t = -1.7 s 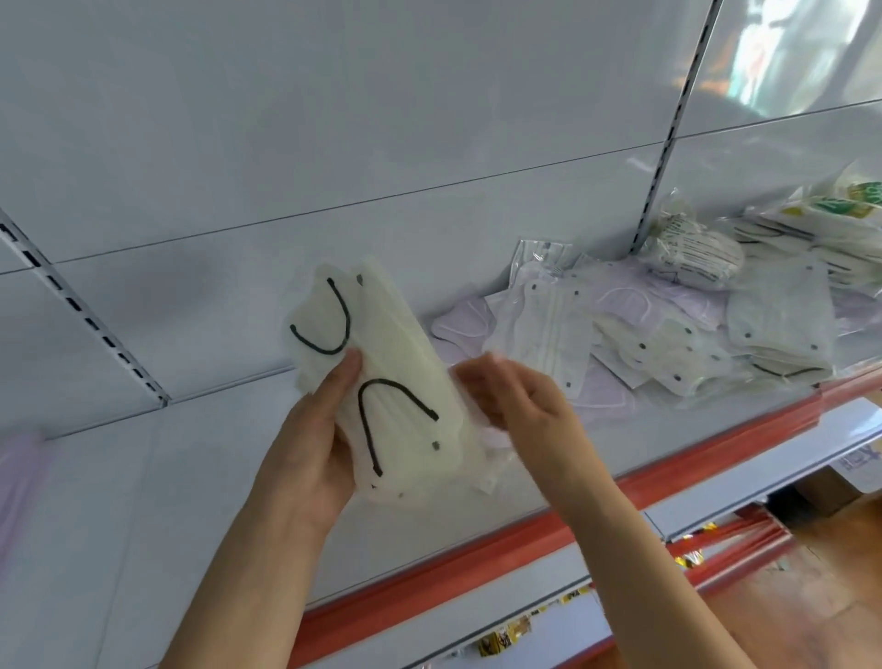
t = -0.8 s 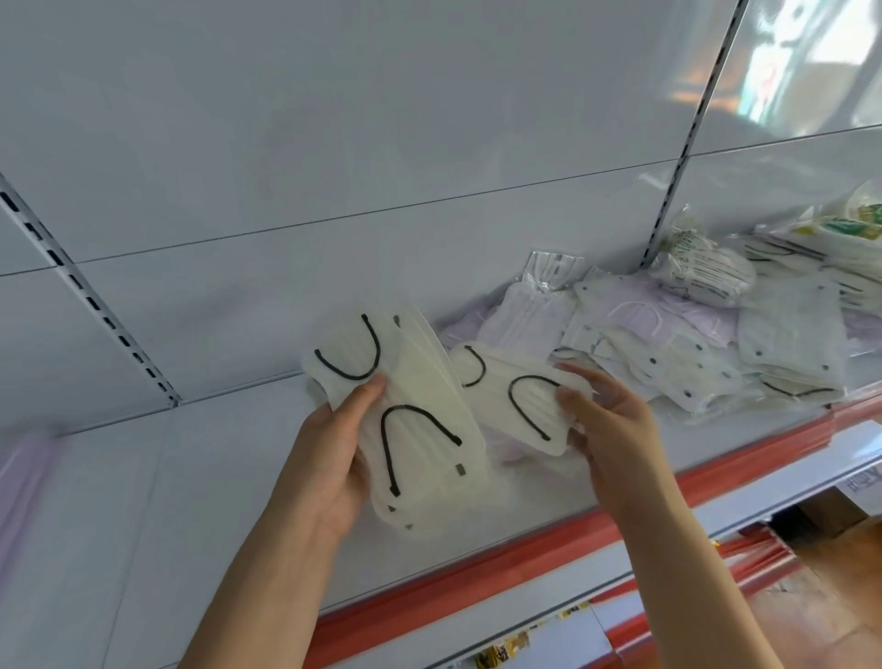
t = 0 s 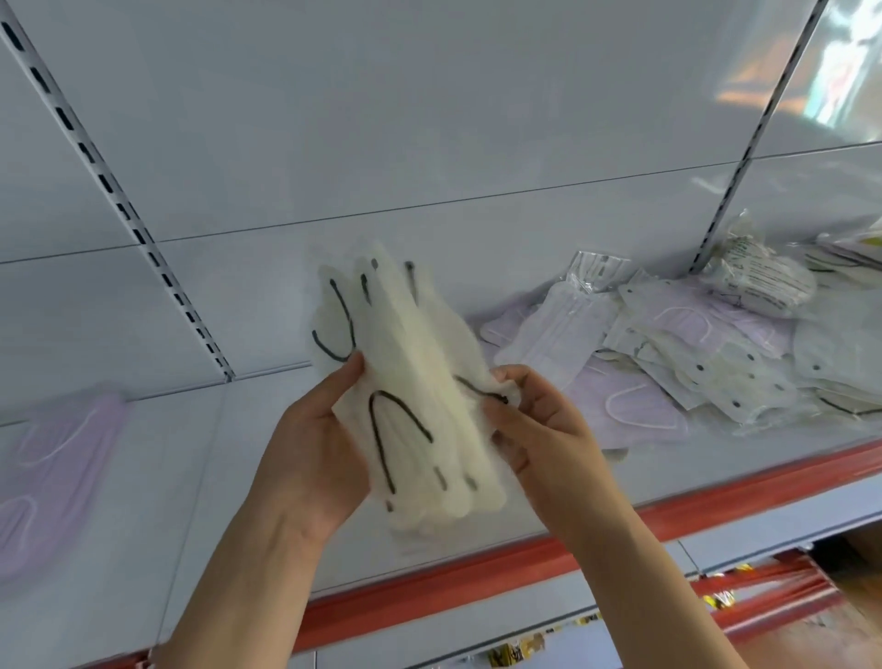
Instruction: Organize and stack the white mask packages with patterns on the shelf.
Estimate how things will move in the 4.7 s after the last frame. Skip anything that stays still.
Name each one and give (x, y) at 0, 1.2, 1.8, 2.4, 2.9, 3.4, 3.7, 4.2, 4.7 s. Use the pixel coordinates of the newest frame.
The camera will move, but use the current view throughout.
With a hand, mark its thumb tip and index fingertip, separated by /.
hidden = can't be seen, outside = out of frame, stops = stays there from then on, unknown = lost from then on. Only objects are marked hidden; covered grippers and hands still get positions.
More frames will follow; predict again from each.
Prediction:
stack of cream masks with black loops: (407, 397) (418, 386) (288, 370) (214, 412) (58, 567) outside stops
stack of purple mask packets: hidden (520, 379) (520, 379) (520, 379) (520, 379) (520, 379) (491, 396) (440, 419) (425, 435)
left hand: (368, 358)/(401, 349) (398, 355)/(421, 346) (177, 378)/(178, 348) outside outside outside (275, 429)/(281, 392) (353, 381)/(377, 389) (346, 383)/(354, 387)
right hand: (480, 405)/(481, 392) (572, 371)/(534, 389) (272, 399)/(327, 330) outside outside outside/(9, 417) (401, 399)/(441, 358) (376, 402)/(397, 425) (565, 419)/(560, 418)

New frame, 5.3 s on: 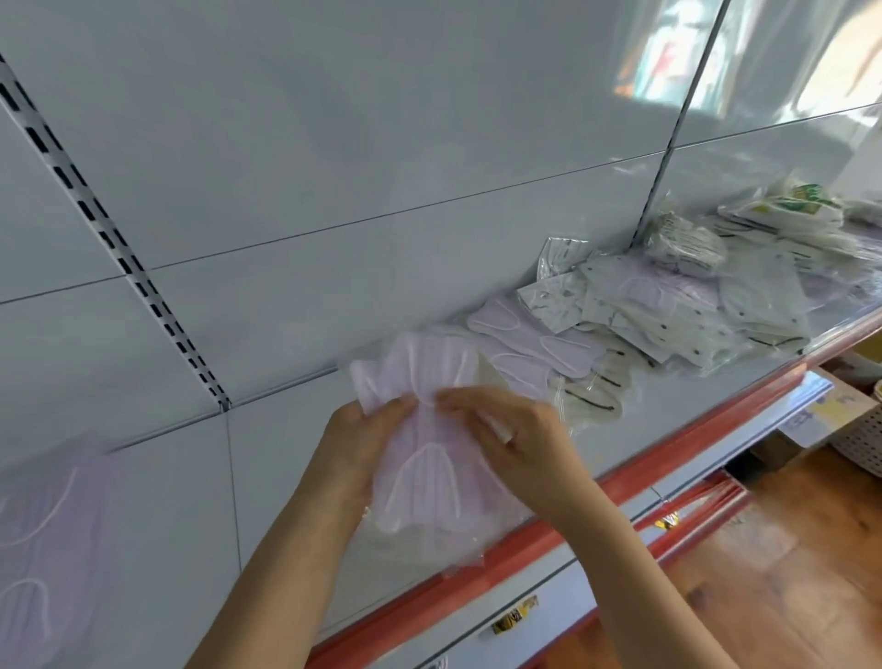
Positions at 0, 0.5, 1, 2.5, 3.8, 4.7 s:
stack of purple mask packets: (430, 441) (406, 434) (392, 423) (282, 432) (144, 465) (349, 416)
left hand: (416, 393)/(417, 402) (381, 396)/(390, 393) (394, 407)/(390, 401) (251, 417)/(252, 417) (113, 462)/(110, 444) (354, 397)/(362, 387)
right hand: (462, 411)/(441, 402) (559, 356)/(550, 359) (517, 368)/(532, 352) (452, 429)/(472, 401) (301, 522)/(311, 461) (579, 350)/(587, 374)

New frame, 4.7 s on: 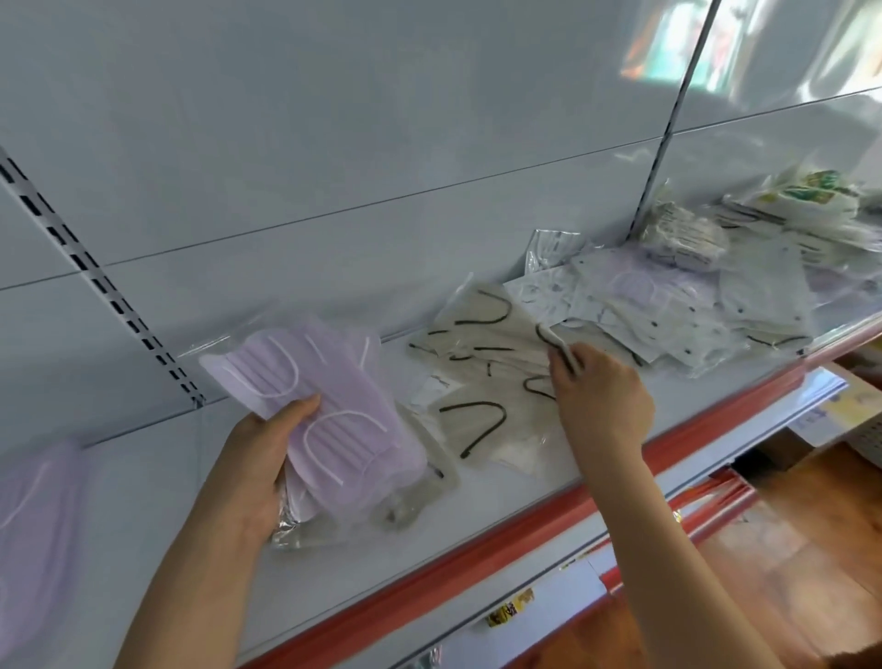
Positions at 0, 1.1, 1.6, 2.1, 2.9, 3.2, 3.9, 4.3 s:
stack of purple mask packets: (324, 414) (187, 412) (31, 516) stops
stack of beige masks with black loops: (413, 476) (413, 476) (387, 455) (362, 435) (223, 505) (258, 493) (328, 447) (379, 449)
single beige mask packet: hidden hidden hidden (347, 417) (277, 464) (181, 455) hidden hidden
left hand: (319, 398)/(329, 387) (117, 492)/(103, 473) outside (239, 480)/(239, 448) (52, 503)/(92, 466) (44, 458)/(129, 449) (253, 412)/(276, 401) (333, 393)/(366, 398)
right hand: (559, 350)/(567, 374) (81, 398)/(102, 394) (85, 442)/(122, 399) (343, 442)/(362, 436) (273, 488)/(293, 459) (220, 491)/(198, 464) (459, 437)/(496, 368) (452, 400)/(443, 365)

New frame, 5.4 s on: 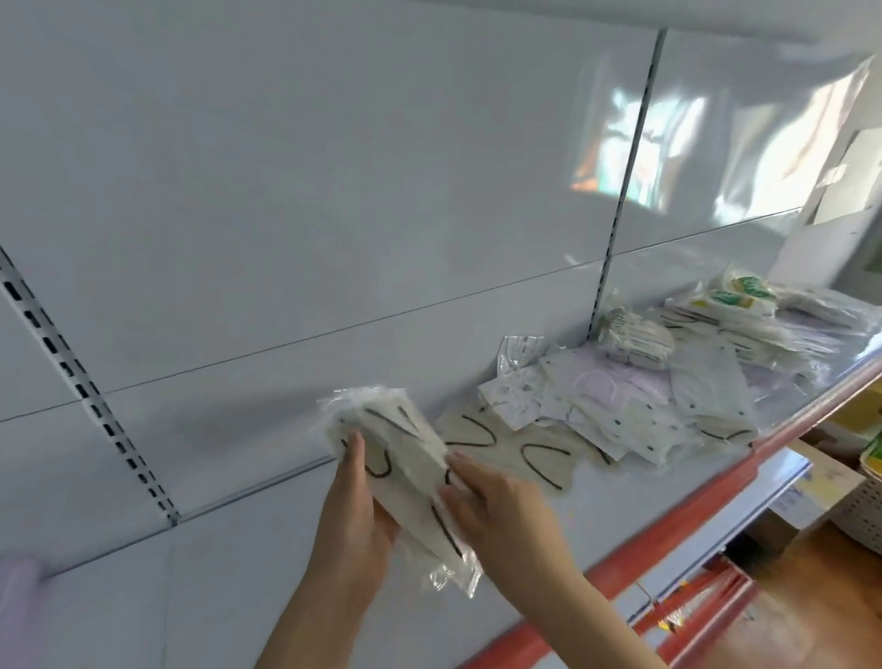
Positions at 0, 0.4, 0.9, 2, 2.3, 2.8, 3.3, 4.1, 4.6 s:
stack of beige masks with black loops: (402, 483) (372, 479) (394, 470) (393, 487) (404, 511) (349, 536) (382, 512) (125, 641) hidden
left hand: (364, 429)/(404, 431) (364, 437)/(357, 438) (357, 432)/(377, 428) (354, 450)/(382, 448) (384, 446)/(395, 452) (311, 496)/(323, 493) (313, 445)/(353, 446) (105, 640)/(103, 617) unknown
right hand: (444, 483)/(446, 478) (507, 459)/(526, 416) (471, 455)/(459, 427) (428, 484)/(407, 482) (447, 516)/(430, 535) (465, 459)/(478, 454) (404, 466)/(419, 489) outside/(173, 642) outside

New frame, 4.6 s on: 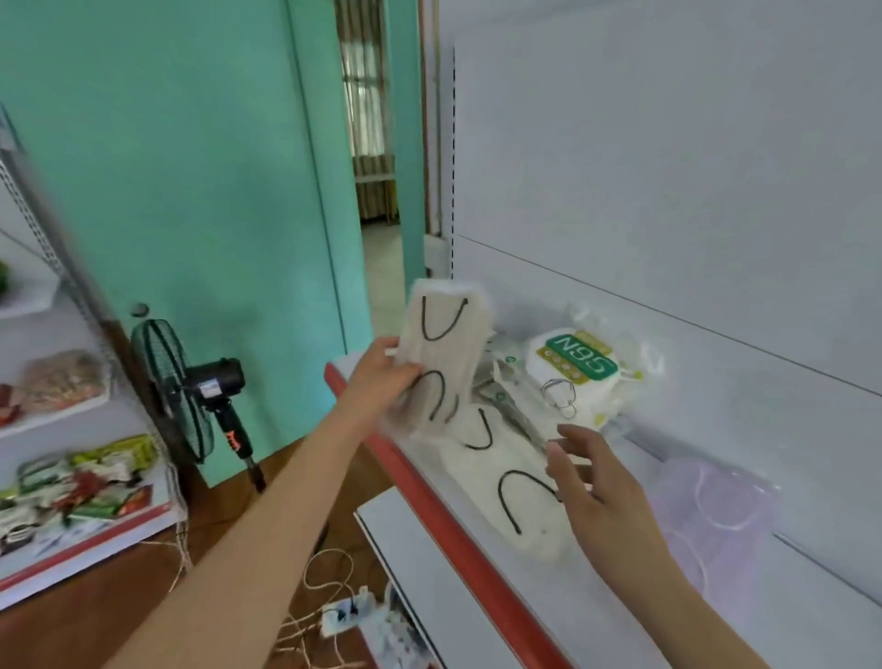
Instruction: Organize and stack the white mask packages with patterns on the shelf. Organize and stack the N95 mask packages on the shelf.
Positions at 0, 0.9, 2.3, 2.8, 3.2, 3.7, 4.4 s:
stack of beige masks with black loops: (441, 356) (474, 352) hidden hidden hidden hidden hidden
left hand: (420, 368)/(413, 349) (462, 331)/(447, 320) unknown
right hand: (551, 446)/(550, 430) (634, 404)/(662, 390) unknown

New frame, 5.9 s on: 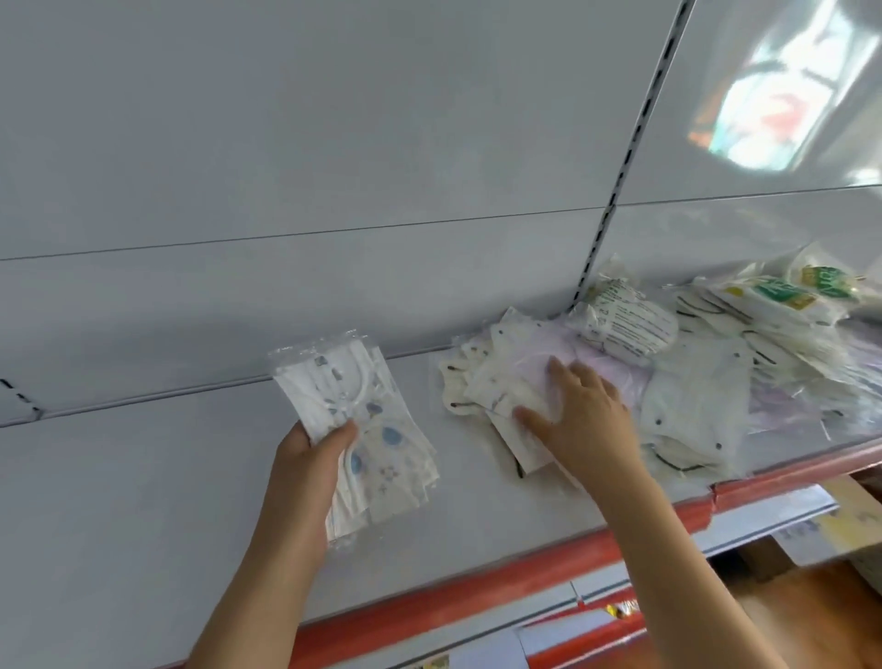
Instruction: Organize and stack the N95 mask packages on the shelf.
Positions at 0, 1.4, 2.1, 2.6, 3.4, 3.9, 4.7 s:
stack of white patterned mask packets: (358, 435) (362, 421) outside hidden outside outside hidden
left hand: (356, 424)/(359, 404) (390, 449)/(387, 399) outside unknown
right hand: (517, 406)/(556, 361) (355, 416)/(368, 346) outside outside outside outside (438, 503)/(489, 464)

